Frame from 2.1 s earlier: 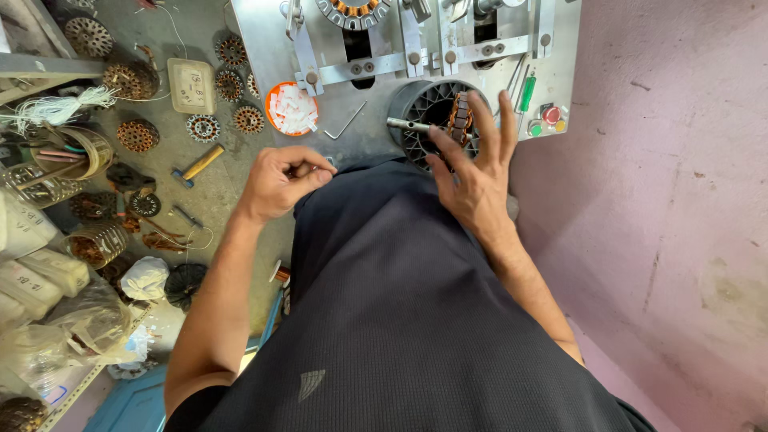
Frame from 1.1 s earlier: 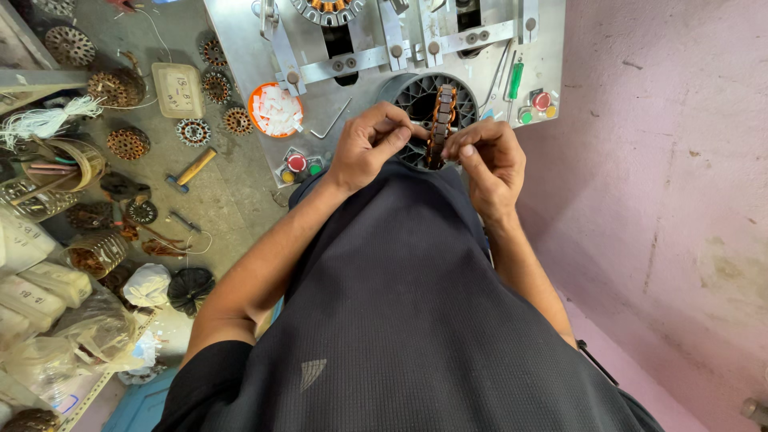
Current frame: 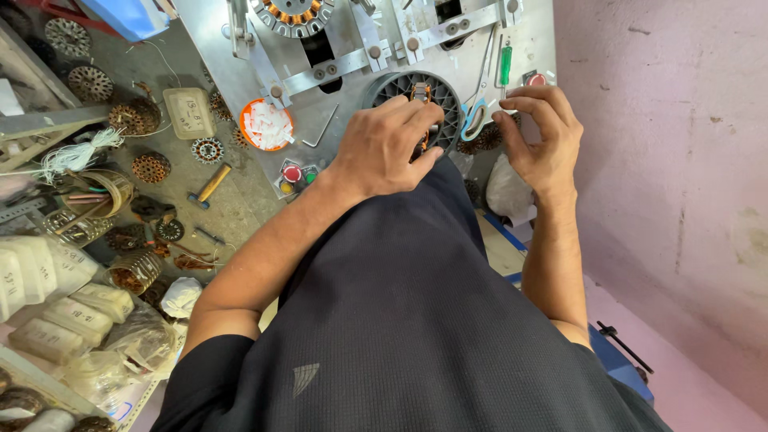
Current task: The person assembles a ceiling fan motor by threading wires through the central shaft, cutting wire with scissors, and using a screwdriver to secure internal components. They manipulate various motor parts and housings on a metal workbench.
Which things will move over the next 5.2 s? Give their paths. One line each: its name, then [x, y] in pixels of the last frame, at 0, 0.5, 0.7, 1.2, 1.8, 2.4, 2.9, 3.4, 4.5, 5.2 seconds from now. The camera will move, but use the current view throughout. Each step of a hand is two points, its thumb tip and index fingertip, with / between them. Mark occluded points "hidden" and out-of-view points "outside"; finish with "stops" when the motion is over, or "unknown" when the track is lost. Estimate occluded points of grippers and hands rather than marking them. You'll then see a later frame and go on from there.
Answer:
copper-wound stator with steel shaft: [421, 114] [425, 113] [423, 114] [427, 118] [421, 124] [417, 125] [421, 125] [420, 130] [427, 132] [421, 136]
left hand: [439, 151]/[434, 120] [426, 140]/[425, 128] [428, 132]/[423, 131] [428, 135]/[426, 130] [428, 142]/[424, 135] [428, 142]/[424, 135] [428, 142]/[424, 135] [430, 144]/[427, 137] stops
right hand: [497, 113]/[507, 102] [498, 119]/[514, 111] [498, 110]/[515, 109] [446, 139]/[445, 126] [448, 134]/[451, 127] [453, 138]/[456, 130] [448, 151]/[451, 140] [451, 141]/[456, 134] [455, 145]/[458, 139] [465, 138]/[470, 134]

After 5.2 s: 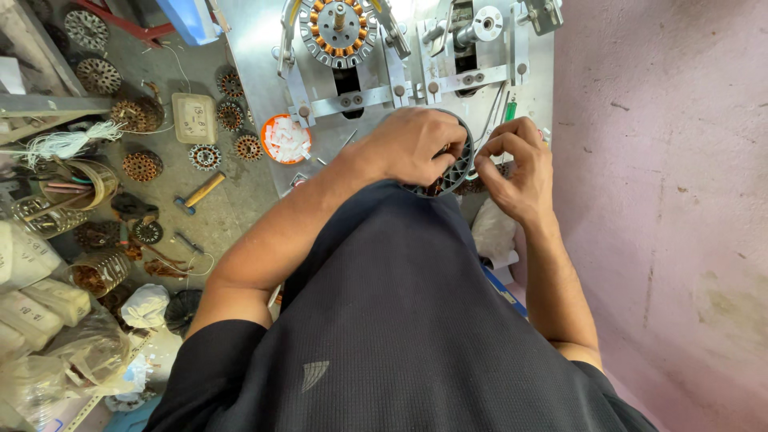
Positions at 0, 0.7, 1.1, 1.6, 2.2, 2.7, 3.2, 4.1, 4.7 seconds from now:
copper-wound stator with steel shaft: [442, 154] [467, 153] [456, 160] [453, 151] [456, 147] [475, 149] [457, 168] [459, 158] [458, 159]
blue-handled scissors: [491, 119] [491, 119] [491, 119] [491, 119] [487, 129] [482, 132] [486, 168] [483, 225] [483, 225]
left hand: [449, 160]/[450, 155] [463, 152]/[467, 137] [451, 125]/[446, 123] [420, 143]/[412, 142] [405, 150]/[404, 148] [463, 154]/[459, 119] [460, 146]/[466, 141] [469, 151]/[465, 150] [469, 149]/[466, 149]
right hand: [481, 160]/[486, 156] [480, 141]/[486, 138] [459, 158]/[474, 141] [466, 153]/[475, 145] [475, 152]/[494, 151] [468, 150]/[482, 152] [474, 183]/[474, 181] [485, 262]/[474, 255] [480, 260]/[472, 255]

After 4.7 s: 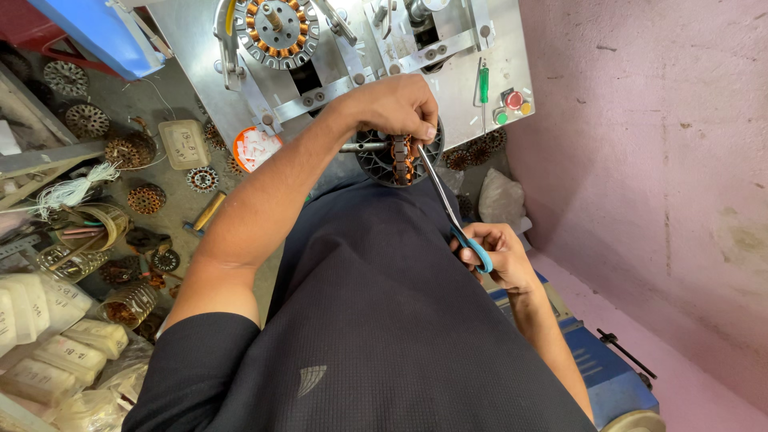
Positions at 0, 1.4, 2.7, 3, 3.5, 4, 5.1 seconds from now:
copper-wound stator with steel shaft: [403, 156] [400, 150] [400, 140] stops
blue-handled scissors: [452, 216] [449, 200] [455, 105] stops
thin piece of copper wire: hidden hidden hidden [362, 195] [399, 178] [442, 188] [365, 190]
left hand: [429, 137]/[427, 138] [431, 121]/[429, 122] [361, 181]/[364, 184] [365, 200]/[366, 197] [319, 79]/[231, 74] [324, 53]/[239, 60] [326, 212]/[310, 178]
right hand: [462, 250]/[455, 245] [461, 229]/[451, 229] [416, 166]/[410, 143] [365, 202]/[358, 189] [406, 177]/[403, 170] [451, 181]/[452, 178] [379, 190]/[372, 186]

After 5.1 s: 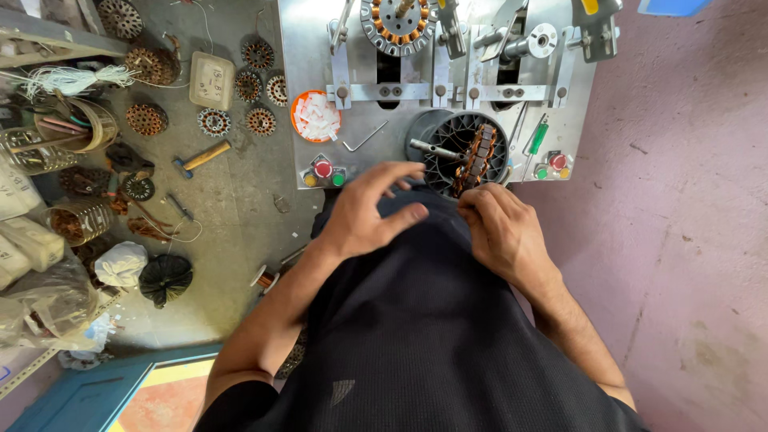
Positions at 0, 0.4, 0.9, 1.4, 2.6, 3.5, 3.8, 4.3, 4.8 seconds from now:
green-handled screwdriver: [536, 138] [536, 138] [536, 138] [536, 138] [536, 138] [536, 138] [536, 138] [536, 136] [590, 90]
thin piece of copper wire: [456, 204] [452, 209] [463, 208] [474, 186] [466, 197] [470, 163] [475, 129] [408, 152] [389, 150]
left hand: [419, 211]/[413, 174] [442, 214]/[444, 205] [455, 208]/[455, 204] [460, 192]/[460, 187] [331, 171]/[313, 181] [391, 139]/[377, 133] [472, 138]/[474, 112] [387, 144]/[384, 138] [368, 146]/[366, 146]
right hand: [467, 208]/[468, 203] [461, 215]/[463, 207] [471, 214]/[478, 204] [477, 193]/[483, 177] [482, 191]/[489, 181] [486, 160]/[503, 147] [467, 141]/[483, 121] [530, 143]/[545, 136] [587, 97]/[600, 89]

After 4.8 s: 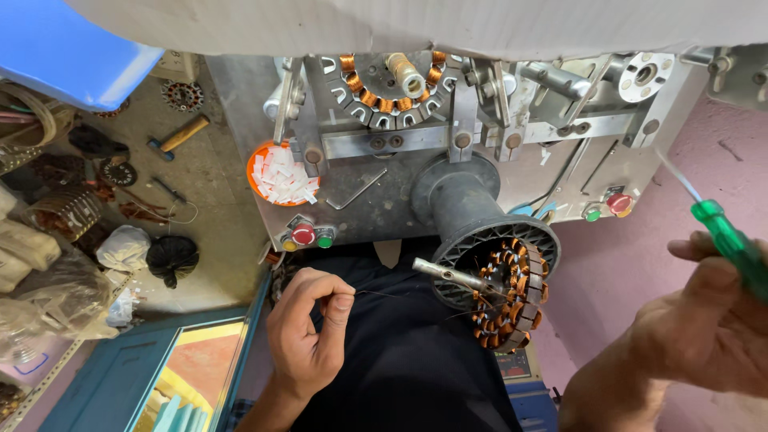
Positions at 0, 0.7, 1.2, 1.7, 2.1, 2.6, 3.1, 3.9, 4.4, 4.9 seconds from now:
green-handled screwdriver: [726, 234] [569, 93] [529, 101] [489, 109] [443, 137] [438, 121] [429, 139] [429, 141] [607, 340] [368, 293]
thin piece of copper wire: [378, 294] [356, 289] [357, 289] [358, 289] [359, 288] [357, 289] [358, 289] [357, 287] hidden hidden
left hand: [347, 289]/[343, 288] [325, 290]/[324, 289] [326, 289]/[326, 288] [328, 289]/[326, 287] [331, 289]/[329, 288] [331, 290]/[330, 288] [332, 290]/[333, 287] [331, 287]/[329, 285] [293, 251]/[293, 251] [264, 233]/[270, 229]
right hand: [718, 251]/[748, 239] [522, 90]/[592, 65] [536, 68]/outside [464, 96]/[512, 58] [413, 136]/[456, 131] [430, 146]/[447, 145] [427, 163]/[419, 142] [434, 143]/[436, 168] [613, 343]/[641, 352] [297, 305]/[286, 283]

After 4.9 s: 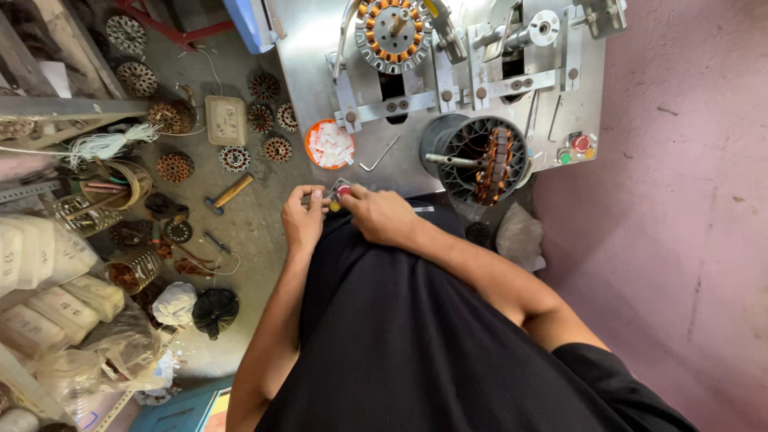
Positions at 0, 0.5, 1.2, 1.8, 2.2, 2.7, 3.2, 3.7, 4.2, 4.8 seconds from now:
green-handled screwdriver: [408, 209] [361, 171] [363, 225] [411, 236] [414, 233] [408, 202] [409, 193] [415, 188] hidden hidden
thin piece of copper wire: hidden hidden [338, 207] [391, 223] [395, 216] [381, 193] [381, 195] [390, 203] [387, 216] [374, 186]
left hand: [317, 190]/[321, 190] [259, 213]/[263, 211] [336, 212]/[336, 209] [385, 212]/[383, 210] [390, 210]/[388, 207] [376, 188]/[373, 190] [377, 199]/[370, 181] [385, 204]/[380, 198] [383, 219]/[376, 153] [376, 192]/[370, 172]
right hand: [352, 224]/[342, 204] [353, 200]/[355, 183] [354, 228]/[340, 203] [399, 234]/[401, 227] [402, 231]/[402, 223] [387, 205]/[387, 192] [383, 198]/[384, 197] [392, 204]/[396, 198] [390, 220]/[379, 210] [382, 199]/[379, 187]

